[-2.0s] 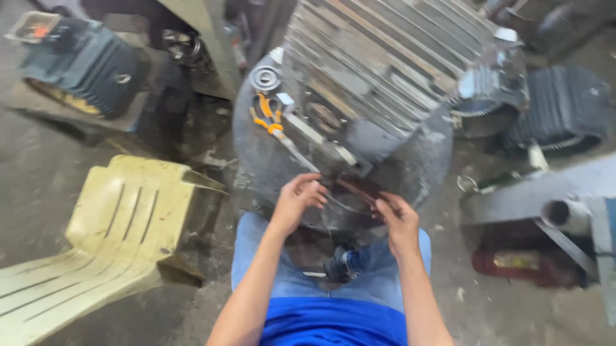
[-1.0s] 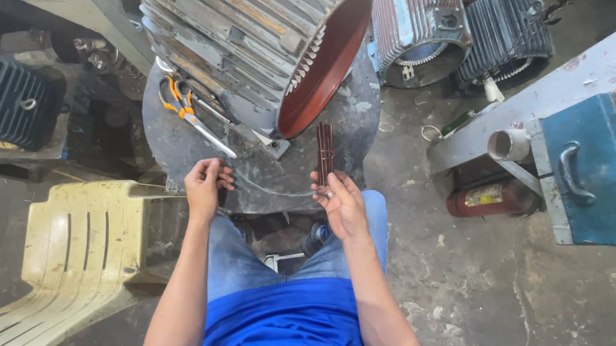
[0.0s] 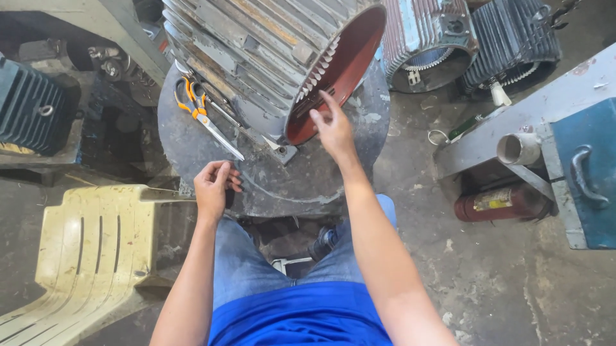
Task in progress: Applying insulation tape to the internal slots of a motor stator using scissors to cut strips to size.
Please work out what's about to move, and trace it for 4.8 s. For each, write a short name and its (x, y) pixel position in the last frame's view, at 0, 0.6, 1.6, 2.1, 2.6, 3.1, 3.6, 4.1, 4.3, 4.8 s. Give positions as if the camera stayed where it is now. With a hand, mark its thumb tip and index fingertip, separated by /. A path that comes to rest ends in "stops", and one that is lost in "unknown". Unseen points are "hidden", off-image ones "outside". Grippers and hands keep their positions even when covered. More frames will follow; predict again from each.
bundle of brown wedge sticks: (314, 104) (332, 137) (374, 106) (310, 160) (285, 188) (265, 168) (222, 195) (259, 189) (269, 186) (278, 186)
bundle of white insulation strips: hidden hidden hidden (125, 136) (210, 149) (232, 176) (191, 181) (230, 185) (240, 185) (252, 184)
single brown wedge stick: hidden hidden hidden outside outside outside outside (207, 140) (219, 145) (206, 154)
large finned motor stator: (277, 58) (277, 58) (272, 41) (243, 40) (233, 81) stops
round metal turntable: (273, 120) (273, 120) (264, 119) (223, 122) (259, 125) stops
left hand: (226, 163)/(231, 165) (190, 133)/(200, 137) (197, 106)/(169, 90) (240, 157)/(202, 132) (230, 166)/(213, 155) (238, 166)/(253, 162) (216, 187)/(232, 177) (257, 179)/(260, 181) (264, 176)/(266, 176) (271, 176)/(275, 173)
right hand: (313, 111)/(321, 92) (316, 146)/(326, 146) (362, 116)/(378, 113) (305, 171)/(327, 150) (283, 200)/(293, 179) (257, 177)/(271, 158) (291, 171)/(290, 162) (284, 149)/(288, 146) (305, 147)/(304, 140) (324, 160)/(318, 155)

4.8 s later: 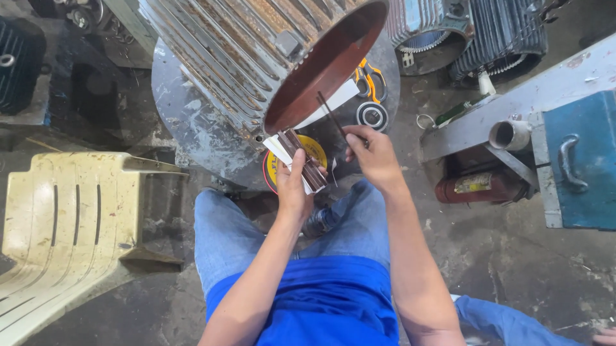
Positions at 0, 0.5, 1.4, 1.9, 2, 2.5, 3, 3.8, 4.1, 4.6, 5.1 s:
bundle of brown wedge sticks: (303, 161) (300, 162) (303, 160) (324, 119) (322, 90) (307, 55) hidden hidden hidden hidden hidden
bundle of white insulation strips: (283, 157) (283, 158) (284, 158) (304, 113) (304, 93) (287, 68) (286, 82) stops
wide white insulation paper strip: (332, 102) (332, 102) (332, 102) (332, 102) (332, 102) (332, 102) (327, 108) (346, 189) (230, 186) (249, 217) (267, 231)
left hand: (299, 150)/(299, 148) (296, 153)/(299, 153) (299, 150)/(297, 148) (308, 110)/(313, 112) (293, 114)/(294, 107) (288, 139)/(294, 146) (244, 178)/(255, 183) (341, 211)/(344, 173) (273, 200)/(262, 186) (279, 187)/(281, 191) (288, 211)/(284, 199)
right hand: (350, 136)/(342, 132) (309, 75)/(304, 72) (324, 139)/(319, 137) (320, 134)/(333, 110) (319, 103)/(334, 79) (275, 71)/(285, 75) (353, 94)/(360, 87) (371, 182)/(369, 169) (323, 191)/(318, 179) (306, 226)/(294, 213) (312, 228)/(313, 221)

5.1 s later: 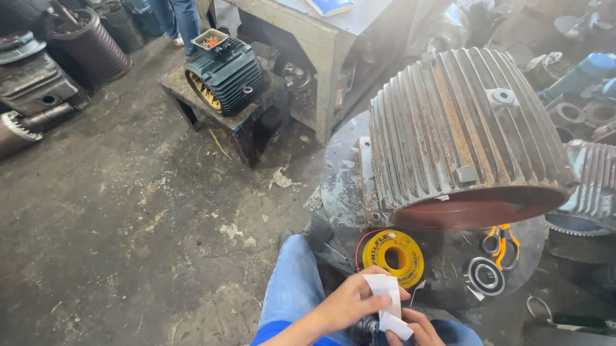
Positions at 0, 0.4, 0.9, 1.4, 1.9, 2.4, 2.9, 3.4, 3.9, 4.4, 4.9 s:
wide white insulation paper strip: (388, 303) (391, 311) (380, 303) (389, 316) (389, 316) (391, 318) (392, 318) (398, 321) (405, 325) (415, 327) (418, 331)
left hand: (391, 298)/(390, 285) (401, 304)/(408, 298) (389, 297)/(393, 295) (403, 301)/(401, 316) (402, 301)/(400, 318) (403, 304)/(399, 316) (403, 305)/(399, 314) (409, 312)/(403, 315) (418, 320)/(406, 324) (425, 332)/(410, 329) (413, 315)/(419, 324)
right hand: (387, 329)/(390, 324) (389, 331)/(394, 329) (385, 340)/(382, 317) (393, 340)/(388, 321) (393, 336)/(388, 321) (391, 340)/(388, 320) (390, 336)/(388, 320) (400, 334)/(396, 320) (404, 336)/(401, 325) (412, 331)/(424, 320) (411, 329)/(416, 321)

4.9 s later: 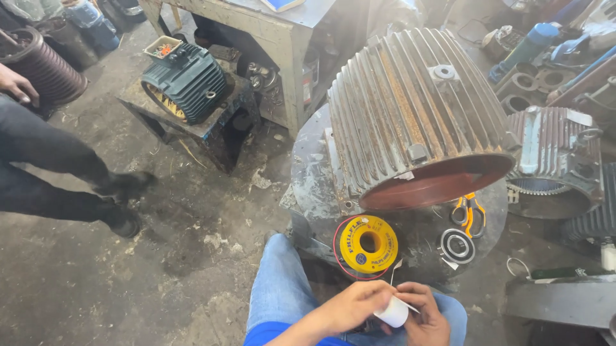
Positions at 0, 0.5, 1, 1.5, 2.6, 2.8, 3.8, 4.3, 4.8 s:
wide white insulation paper strip: (393, 310) (388, 300) (384, 288) (378, 281) (367, 235) (365, 234) (366, 227) (381, 239) (386, 250)
left hand: (391, 296)/(398, 303) (380, 291)/(387, 291) (377, 281)/(382, 283) (370, 274)/(368, 271) (362, 257)/(356, 234) (360, 256)/(356, 235) (355, 255)/(352, 225) (373, 242)/(378, 234) (370, 242)/(372, 237)
right hand: (393, 309)/(397, 300) (389, 302)/(394, 281) (366, 305)/(395, 262) (368, 290)/(378, 273) (354, 243)/(378, 239) (353, 241)/(375, 239) (372, 241)/(369, 238) (400, 264)/(394, 267) (408, 277)/(408, 275)

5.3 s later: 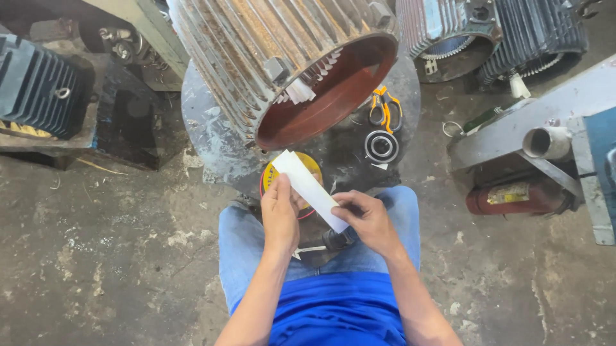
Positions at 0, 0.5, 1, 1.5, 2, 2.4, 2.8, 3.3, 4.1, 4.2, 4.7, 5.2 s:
wide white insulation paper strip: (311, 190) (315, 181) (305, 128) (286, 88) (273, 81) (267, 87) (269, 89) (271, 91) (272, 92) (272, 91) (270, 93) (302, 176)
left hand: (286, 175)/(302, 168) (308, 157)/(315, 151) (296, 108)/(300, 104) (283, 106)/(282, 99) (273, 109)/(271, 99) (267, 110)/(264, 103) (269, 105)/(264, 108) (269, 104)/(269, 114) (271, 107)/(270, 115) (270, 107)/(269, 113) (268, 107)/(269, 113) (291, 181)/(295, 177)
right hand: (331, 211)/(330, 201) (324, 220)/(324, 221) (317, 156)/(320, 156) (298, 101)/(289, 85) (280, 88)/(274, 64) (271, 96)/(268, 70) (281, 97)/(267, 75) (285, 98)/(268, 74) (285, 98)/(269, 73) (285, 99)/(268, 74) (280, 97)/(268, 73) (388, 123)/(392, 111)

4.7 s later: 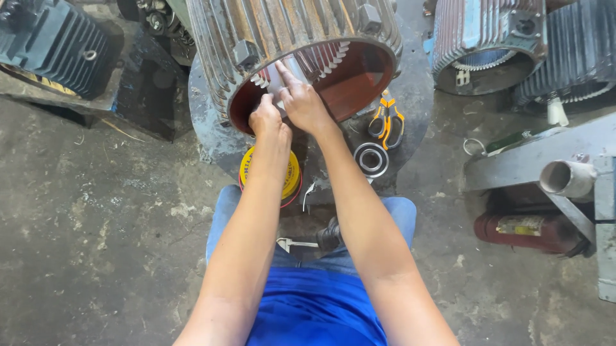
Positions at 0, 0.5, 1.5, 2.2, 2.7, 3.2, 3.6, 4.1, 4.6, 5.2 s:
wide white insulation paper strip: (275, 82) (290, 170) (319, 122) (330, 124) (317, 124) (317, 123) (319, 124) (320, 122) (320, 123) (329, 137)
orange-handled scissors: (387, 115) (387, 112) (361, 227) (311, 191) (304, 185) (302, 185) (304, 182) (304, 180) (306, 180) (311, 174)
left hand: (272, 96)/(274, 102) (280, 173)/(285, 171) (299, 122)/(302, 129) (298, 127)/(301, 128) (291, 126)/(294, 126) (289, 126)/(288, 123) stops
right hand: (283, 87)/(275, 61) (393, 130)/(401, 119) (348, 249)/(349, 231) (303, 210)/(308, 214) (294, 205)/(298, 206) (293, 204)/(299, 207) (295, 201)/(298, 202) (297, 199)/(300, 202) (299, 200)/(303, 204) (304, 198)/(307, 185)

